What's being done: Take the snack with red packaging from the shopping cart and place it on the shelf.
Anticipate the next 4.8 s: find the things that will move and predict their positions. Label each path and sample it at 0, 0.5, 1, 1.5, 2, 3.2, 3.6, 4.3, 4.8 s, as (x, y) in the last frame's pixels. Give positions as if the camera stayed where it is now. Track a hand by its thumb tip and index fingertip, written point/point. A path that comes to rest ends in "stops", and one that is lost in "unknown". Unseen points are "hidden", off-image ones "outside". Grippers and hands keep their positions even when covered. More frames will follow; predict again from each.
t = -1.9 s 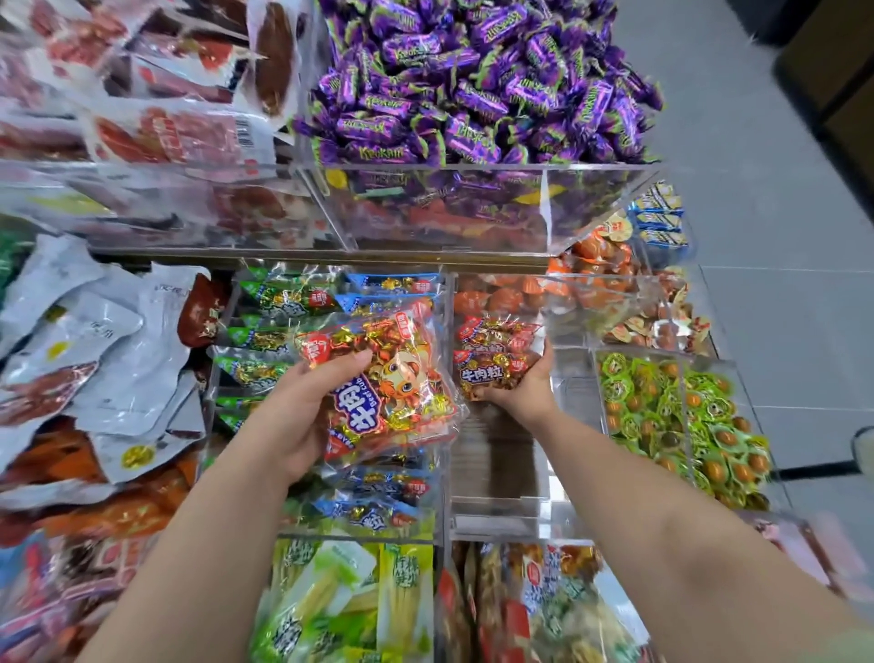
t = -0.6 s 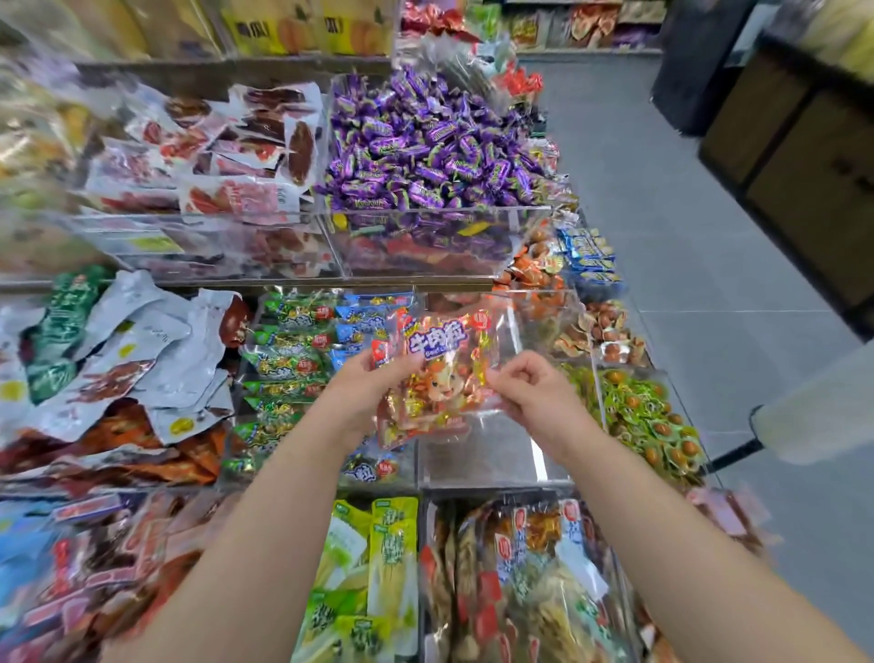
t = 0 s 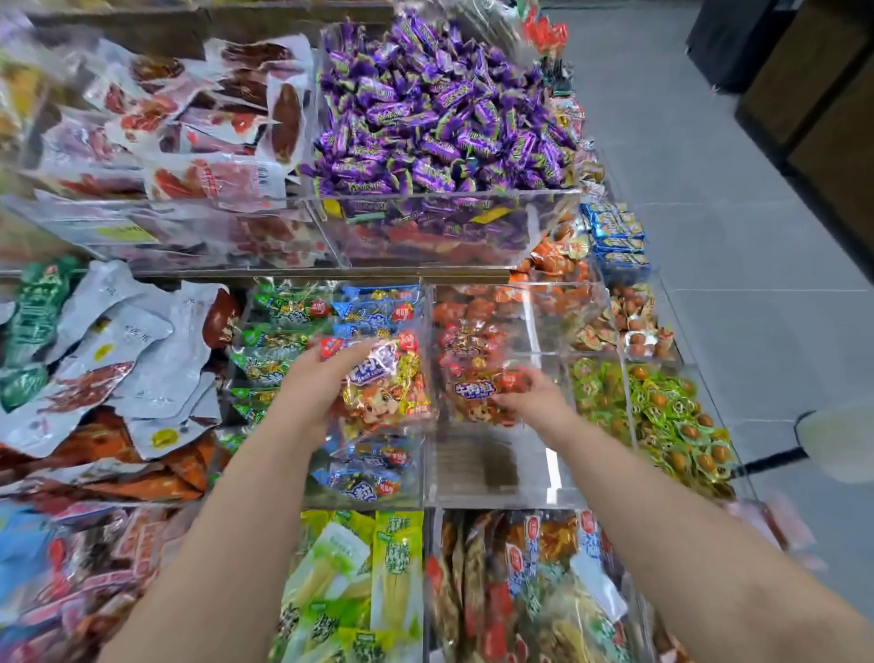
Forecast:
red beef snack packet: (483, 395) (473, 371) (471, 369) (470, 363) (470, 363) (470, 363) (470, 363) hidden hidden
red beef snack packet: (380, 385) (382, 392) (385, 400) (408, 399) (510, 374) (473, 408) stops
left hand: (375, 344)/(365, 348) (376, 353)/(373, 362) (379, 359)/(378, 363) (401, 368)/(398, 370) (453, 391)/(401, 289) (438, 379)/(392, 302) (440, 378)/(393, 302) (513, 559)/(528, 569) outside
right hand: (492, 401)/(503, 374) (471, 399)/(500, 358) (457, 405)/(492, 355) (490, 375)/(511, 365) (512, 391)/(522, 372) (508, 344)/(519, 352) (525, 342)/(512, 348) (593, 545)/(585, 542) outside

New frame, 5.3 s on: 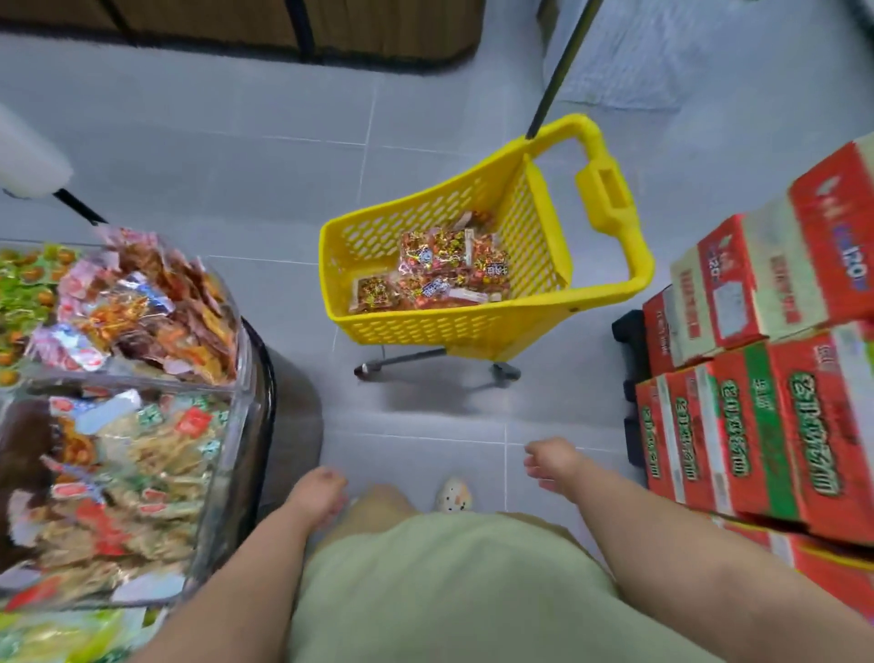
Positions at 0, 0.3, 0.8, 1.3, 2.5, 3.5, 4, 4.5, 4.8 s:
red beef snack packet: hidden hidden hidden (424, 265) (404, 215) (370, 267) (352, 233) hidden hidden
red beef snack packet: hidden hidden hidden hidden (457, 212) (447, 244) (375, 218) (348, 255) (343, 251)
red beef snack packet: hidden hidden hidden hidden hidden (419, 225) (419, 225) (423, 251) (421, 252)
left hand: (337, 486)/(342, 493) (341, 423)/(342, 429) (340, 283)/(339, 288) (373, 252)/(372, 261) (407, 201)/(401, 211) (362, 249)/(367, 261) (373, 223)/(373, 238) (346, 272)/(346, 273) (341, 269)/(341, 268)
right hand: (528, 455)/(530, 453) (514, 401)/(514, 401) (476, 299)/(474, 301) (486, 248)/(489, 255) (418, 217)/(408, 231) (443, 243)/(465, 239) (383, 223)/(394, 242) (422, 253)/(447, 246) (417, 256)/(446, 251)

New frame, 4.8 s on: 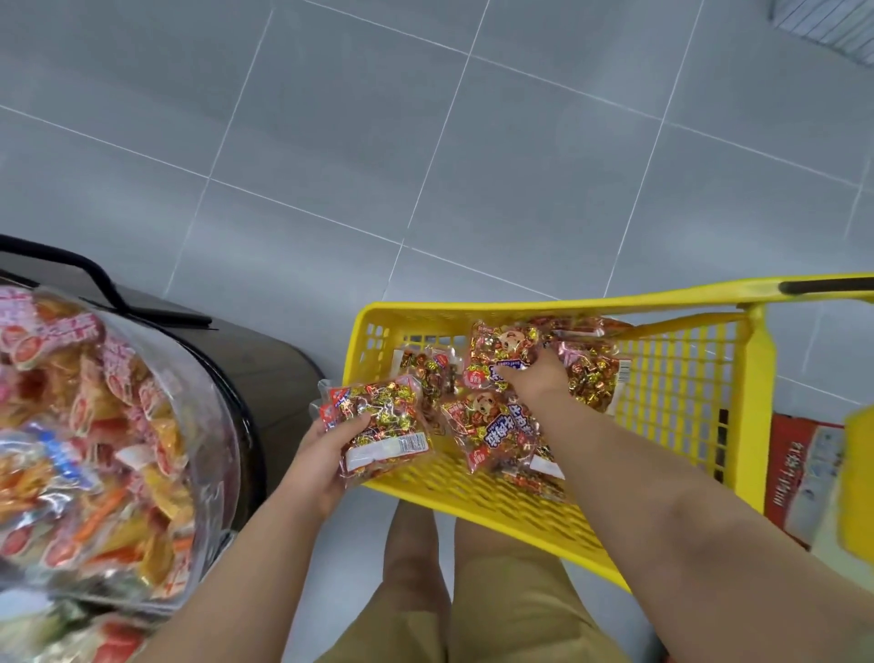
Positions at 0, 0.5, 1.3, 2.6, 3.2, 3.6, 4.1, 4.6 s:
red beef snack packet: (377, 425) (313, 508) outside outside outside outside outside outside
red beef snack packet: (503, 354) (436, 418) outside outside outside outside hidden hidden
left hand: (372, 418)/(375, 405) (318, 488)/(313, 468) outside outside outside outside unknown
right hand: (495, 365)/(540, 351) (451, 430)/(447, 378) outside outside outside outside outside unknown

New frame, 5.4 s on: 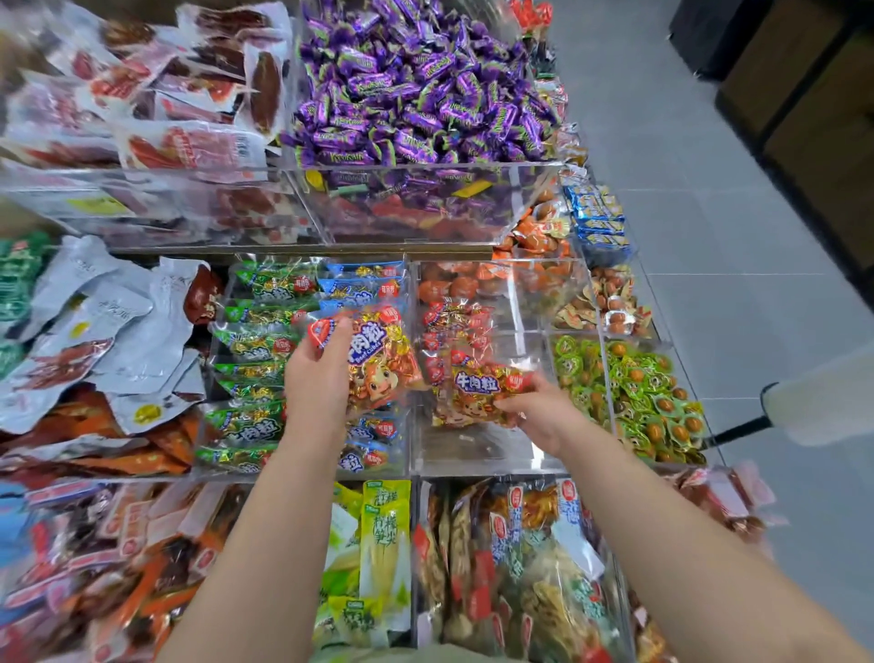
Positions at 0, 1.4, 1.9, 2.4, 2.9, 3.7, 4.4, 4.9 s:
red beef snack packet: (369, 358) (456, 366) (467, 418) (458, 414) (459, 415) (462, 427) stops
red beef snack packet: (486, 392) (462, 386) stops
left hand: (350, 317)/(357, 327) (452, 366)/(454, 342) (438, 382)/(381, 296) (425, 384)/(383, 307) (423, 383)/(385, 309) (423, 381)/(385, 310) (422, 382)/(384, 310) (435, 380)/(437, 357)
right hand: (494, 411)/(495, 380) (490, 343)/(485, 324) (473, 440)/(474, 404) (451, 434)/(473, 401) (461, 435)/(497, 375) (523, 319)/(504, 340) (503, 308)/(495, 325) (539, 392)/(533, 394)

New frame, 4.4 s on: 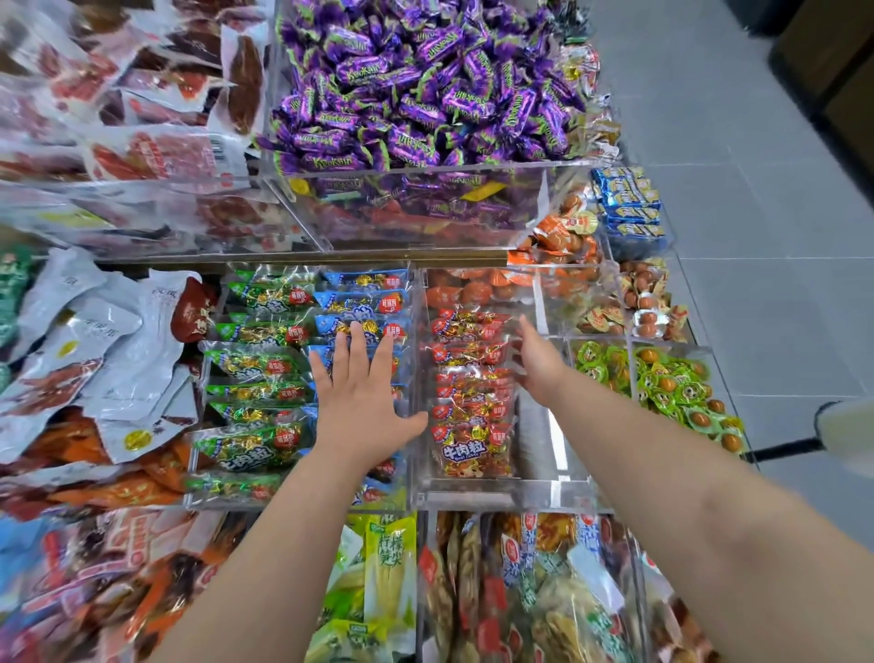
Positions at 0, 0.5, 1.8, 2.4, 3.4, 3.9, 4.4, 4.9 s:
left hand: (426, 404)/(385, 325) (435, 413)/(439, 385) outside outside outside outside outside outside
right hand: (518, 317)/(510, 332) (555, 420)/(548, 423) outside outside outside outside outside outside

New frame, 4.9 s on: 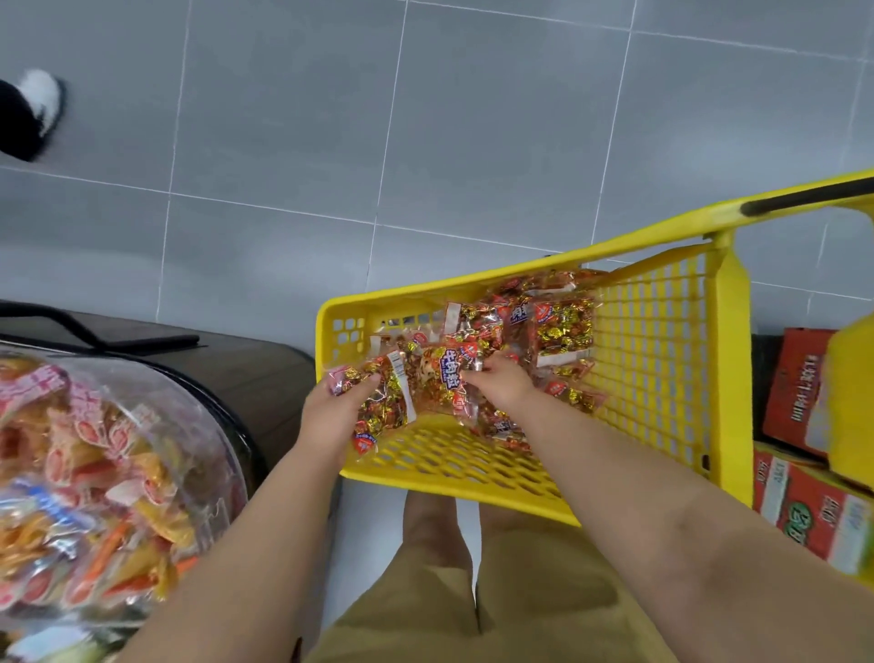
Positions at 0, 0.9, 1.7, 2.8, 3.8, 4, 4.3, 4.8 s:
red beef snack packet: (374, 396) (405, 427) hidden hidden hidden hidden hidden hidden
red beef snack packet: (448, 376) (436, 399) (419, 406) outside outside outside outside outside
red beef snack packet: (563, 332) (563, 332) (541, 345) outside outside outside outside outside
left hand: (380, 376)/(371, 365) (435, 391)/(423, 371) (423, 392)/(407, 384) outside outside outside outside outside
right hand: (459, 370)/(483, 362) (442, 381)/(455, 371) (533, 324)/(573, 318) outside outside outside outside outside

